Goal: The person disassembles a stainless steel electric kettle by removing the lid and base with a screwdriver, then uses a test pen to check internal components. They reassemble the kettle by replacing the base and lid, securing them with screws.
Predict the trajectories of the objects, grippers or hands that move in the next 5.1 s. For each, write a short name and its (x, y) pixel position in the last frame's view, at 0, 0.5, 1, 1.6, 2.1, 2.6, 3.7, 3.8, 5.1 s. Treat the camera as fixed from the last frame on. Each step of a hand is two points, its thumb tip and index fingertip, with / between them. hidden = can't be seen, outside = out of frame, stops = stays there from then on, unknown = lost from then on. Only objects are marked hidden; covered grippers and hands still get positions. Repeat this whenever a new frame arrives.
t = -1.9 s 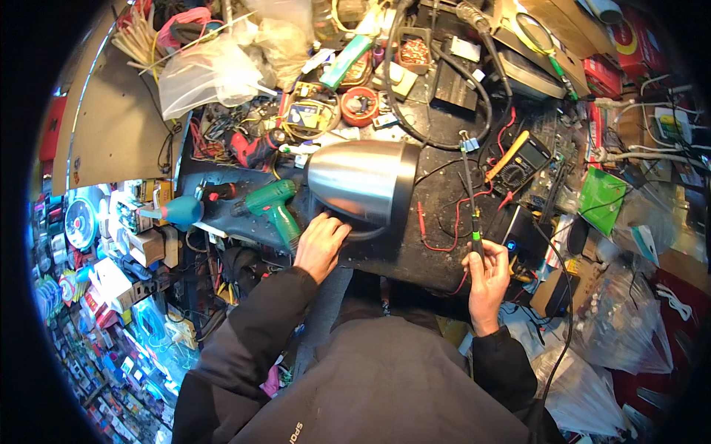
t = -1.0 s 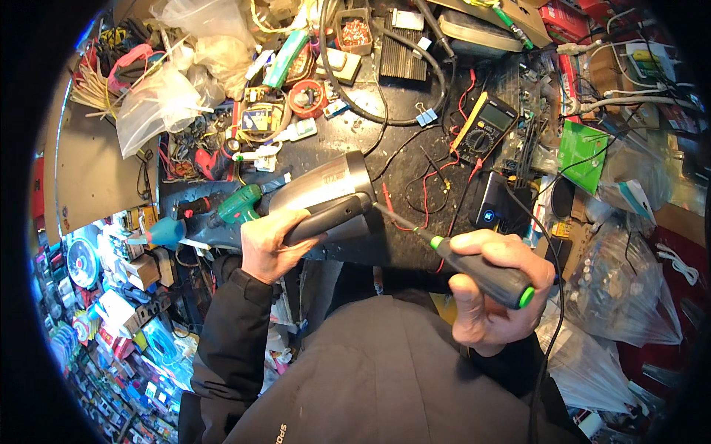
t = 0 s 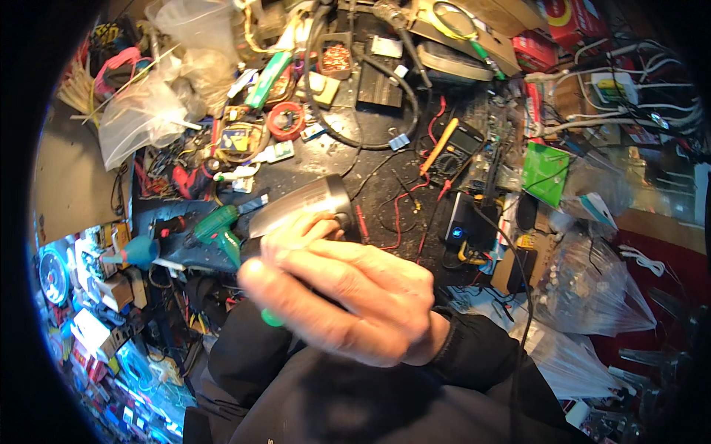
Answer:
stainless steel electric kettle: (302, 211) (309, 203) (305, 201) (305, 204) (290, 211) (288, 216) (284, 215) (283, 216) (296, 239)
black and green screwdriver: (278, 309) (273, 281) (293, 302) (327, 303) (281, 275) (257, 277) (239, 265) stops
left hand: (330, 231)/(329, 214) (327, 234)/(330, 216) (325, 228)/(324, 218) (330, 233)/(327, 219) (338, 231)/(331, 216) (337, 233)/(338, 217) (341, 226)/(329, 215) (341, 225)/(328, 214) (327, 216)/(327, 196)
right hand: (291, 288)/(257, 272) (274, 299)/(232, 283) (264, 329)/(240, 304) (289, 336)/(260, 318) (295, 332)/(304, 310) (306, 333)/(303, 293) (302, 330)/(290, 297) (303, 330)/(286, 300) (247, 268)/(217, 191)

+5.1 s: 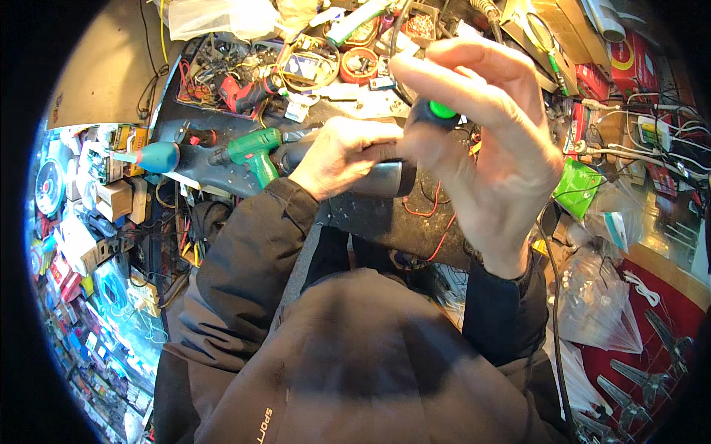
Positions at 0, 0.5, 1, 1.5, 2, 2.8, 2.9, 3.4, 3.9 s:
stainless steel electric kettle: (361, 169) (357, 164) (361, 165) (362, 169) (360, 164) (365, 161) (372, 160) (378, 175) (372, 168)
black and green screwdriver: (428, 120) (408, 88) (429, 85) (422, 96) (488, 128) hidden hidden hidden (436, 158)
left hand: (400, 155)/(409, 135) (407, 145)/(402, 123) (408, 145)/(407, 121) (402, 147)/(398, 128) (396, 159)/(400, 124) (335, 141)/(328, 117) (331, 132)/(326, 117) (325, 139)/(327, 136) (364, 190)/(364, 157)
right hand: (394, 141)/(399, 54) (372, 119)/(386, 33) (381, 115)/(398, 19) (398, 100)/outside (443, 139)/(473, 83) (430, 160)/(426, 145) (437, 161)/(422, 150) (442, 173)/(435, 156) (412, 195)/(424, 157)

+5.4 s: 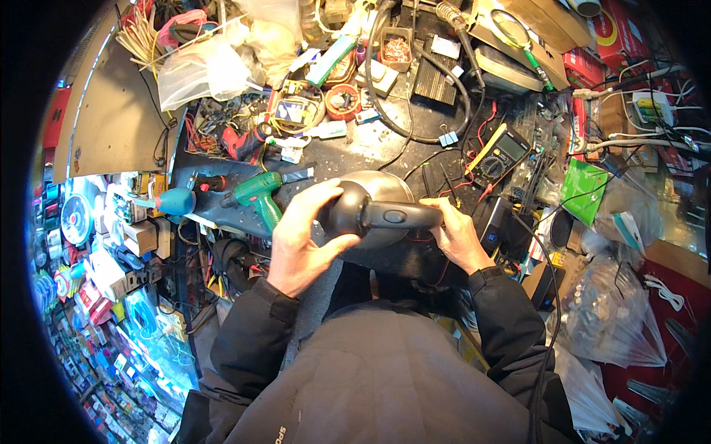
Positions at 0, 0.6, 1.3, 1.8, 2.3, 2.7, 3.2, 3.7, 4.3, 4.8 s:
stainless steel electric kettle: (369, 210) (351, 203) (360, 208) (359, 207) (343, 212) (324, 211) (325, 209) (303, 203) (359, 209) (378, 217)
left hand: (352, 239)/(340, 189) (356, 234)/(366, 211) (356, 243)/(325, 190) (398, 273)/(418, 234) (398, 292)/(403, 261) (409, 314)/(420, 285) (408, 314)/(418, 290) (407, 259)/(405, 227) (376, 257)/(382, 197) (369, 259)/(378, 202)
right hand: (432, 224)/(424, 202) (408, 229)/(402, 206) (413, 235)/(413, 215) (417, 237)/(416, 218) (426, 243)/(427, 230) (460, 263)/(462, 250) (459, 266)/(462, 249) (444, 264)/(447, 242) (432, 247)/(432, 224) (418, 243)/(420, 222)

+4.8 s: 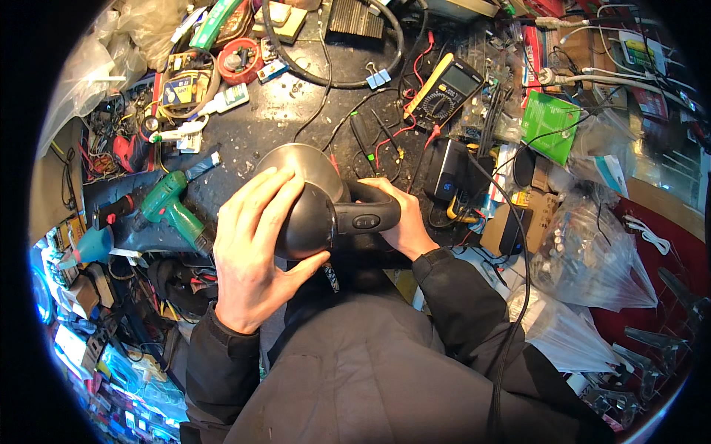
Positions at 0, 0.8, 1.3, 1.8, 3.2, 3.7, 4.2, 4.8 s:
stainless steel electric kettle: (304, 202) (307, 199) (293, 184) (274, 198) (273, 192) stops
black fabric pouch with strap: (180, 286) (180, 286) (180, 286) (180, 286) (127, 336) hidden hidden (513, 50)
left hand: (308, 255)/(299, 183) (309, 250)/(328, 195) (296, 238)/(300, 183) (258, 275)/(245, 271) (141, 387)/(121, 374) unknown
right hand: (362, 209)/(359, 185) (360, 208)/(359, 180) (346, 194)/(339, 167) (384, 189)/(376, 180) (384, 234)/(377, 235) (381, 244)/(369, 245) (382, 240)/(376, 241) (384, 241)/(378, 244)

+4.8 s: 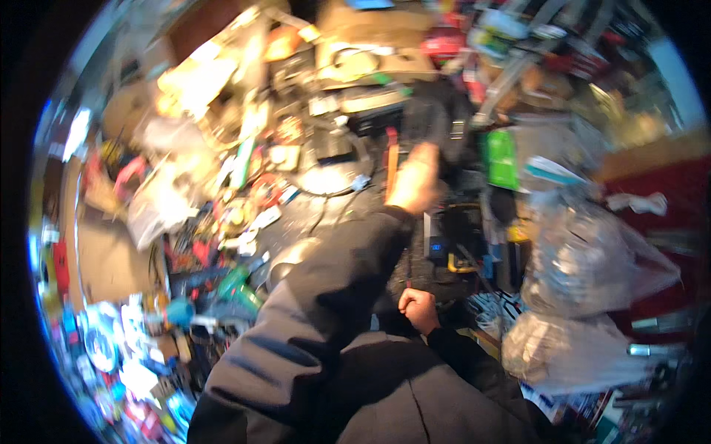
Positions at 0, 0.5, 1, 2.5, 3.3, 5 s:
stainless steel electric kettle: (291, 262) (291, 262) (291, 262) (291, 262) (291, 262) (301, 273)
black fabric pouch with strap: (433, 117) (441, 131) stops
purple-handled screwdriver: hidden hidden hidden hidden (354, 289) (311, 276)
left hand: (439, 184)/(443, 155) (317, 354)/(324, 361) (277, 375)/(279, 372) (252, 372)/(250, 372) (316, 329)/(297, 300) (323, 301)/(301, 259)
right hand: (407, 303)/(402, 307) (410, 298)/(407, 302) (423, 281)/(417, 284) (425, 287)/(420, 289) (342, 308)/(335, 277) (311, 284)/(310, 273)

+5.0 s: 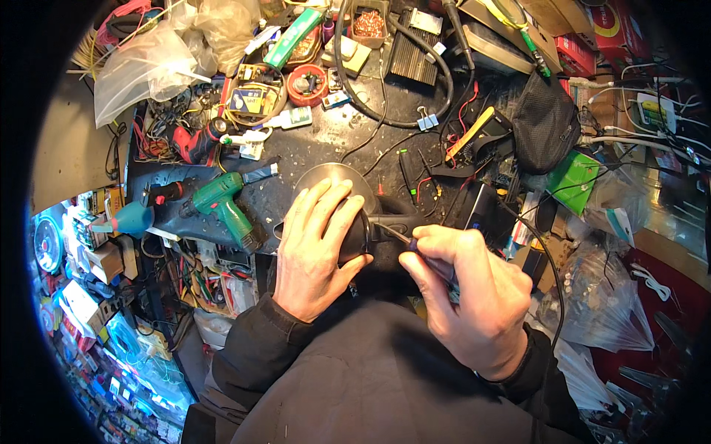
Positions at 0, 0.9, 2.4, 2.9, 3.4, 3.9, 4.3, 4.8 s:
purple-handled screwdriver: (418, 246) (463, 254) (435, 242) (444, 245) (455, 248) (448, 263) (435, 276) (414, 282)
left hand: (358, 257)/(357, 198) (350, 257)/(362, 211) (356, 258)/(368, 211) (354, 256)/(366, 211) (355, 260)/(364, 206) (365, 249)/(365, 204) (362, 251)/(361, 203) (346, 261)/(350, 190)
right hand: (406, 255)/(427, 245) (450, 263)/(474, 251) (432, 248)/(440, 244) (436, 253)/(455, 244) (442, 252)/(467, 240) (432, 263)/(456, 252) (419, 285)/(442, 274) (413, 296)/(422, 288)

